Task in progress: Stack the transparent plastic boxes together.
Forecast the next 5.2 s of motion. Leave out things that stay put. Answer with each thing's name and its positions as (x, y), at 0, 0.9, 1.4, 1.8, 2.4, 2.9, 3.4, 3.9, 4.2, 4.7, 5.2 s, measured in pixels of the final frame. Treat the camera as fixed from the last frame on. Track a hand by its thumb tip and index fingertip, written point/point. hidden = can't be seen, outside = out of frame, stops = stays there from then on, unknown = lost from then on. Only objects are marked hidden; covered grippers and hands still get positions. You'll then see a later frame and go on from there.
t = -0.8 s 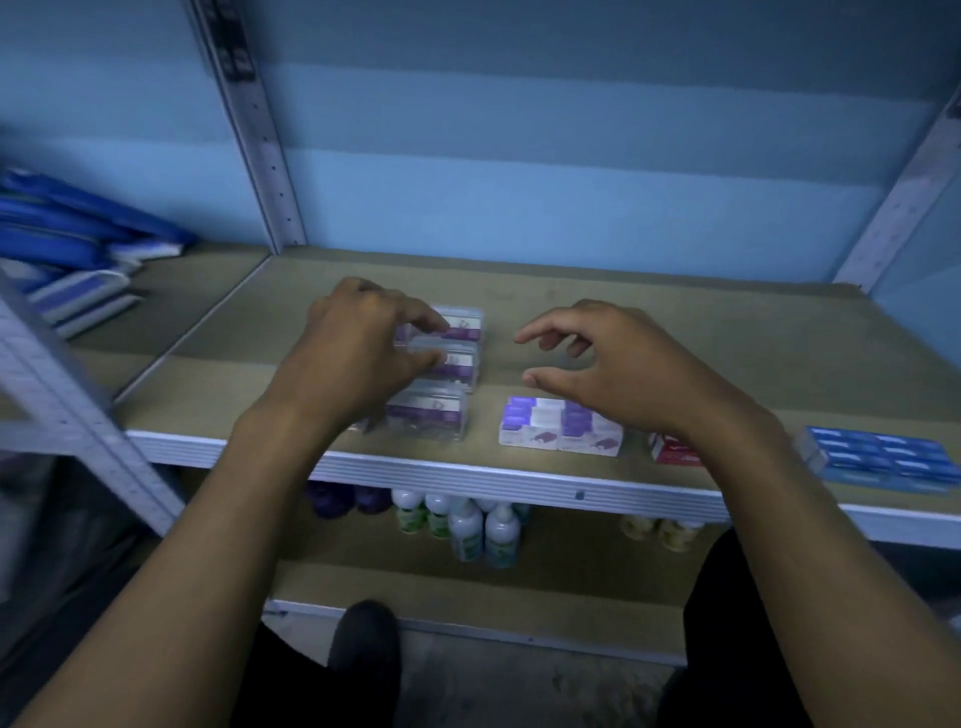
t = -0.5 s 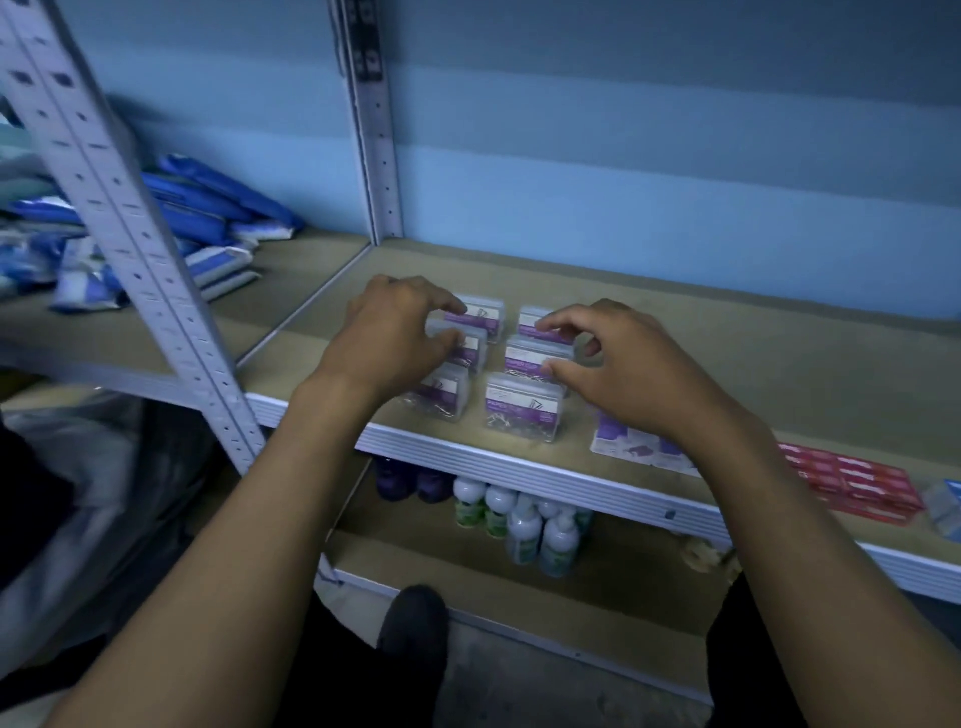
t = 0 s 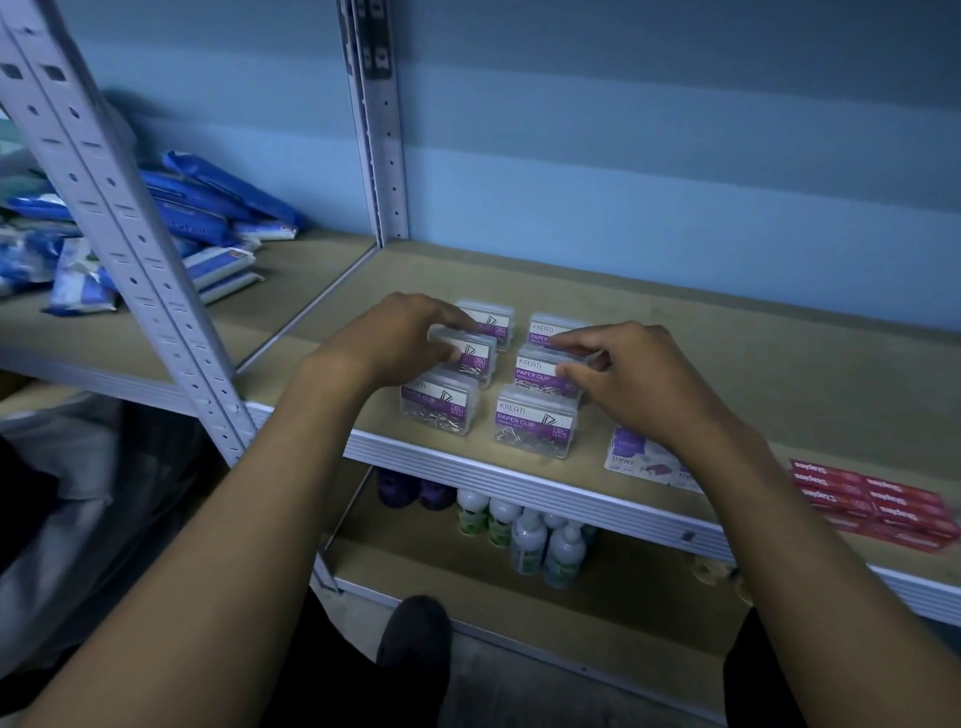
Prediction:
clear paper clip box with purple label: (438, 402) (438, 402) (445, 403) (458, 407) stops
clear paper clip box with purple label: (464, 356) (459, 377) stops
clear paper clip box with purple label: (547, 374) (537, 389) stops
clear paper clip box with purple label: (485, 323) (485, 323) (485, 323) (485, 323) (485, 323) (485, 323) (487, 322) (481, 333) (480, 354) stops
clear paper clip box with purple label: (554, 333) (554, 333) (554, 333) (554, 333) (554, 333) (554, 333) (555, 337) (546, 344) (546, 369) stops
left hand: (455, 352)/(479, 326) (444, 359)/(477, 349) (451, 411)/(481, 356) (467, 409)/(493, 357) (484, 317)/(477, 275) (487, 317)/(492, 281) (476, 311)/(495, 294) (471, 324)/(496, 300) (471, 348)/(495, 329) (476, 343)/(496, 341) (477, 410)/(499, 347)
right hand: (560, 366)/(550, 340) (556, 383)/(542, 365) (531, 429)/(537, 368) (530, 426)/(534, 363) (567, 338)/(576, 300) (548, 328)/(549, 283) (558, 330)/(548, 304) (551, 340)/(537, 308) (548, 363)/(533, 336) (536, 365)/(528, 352) (522, 429)/(526, 352)

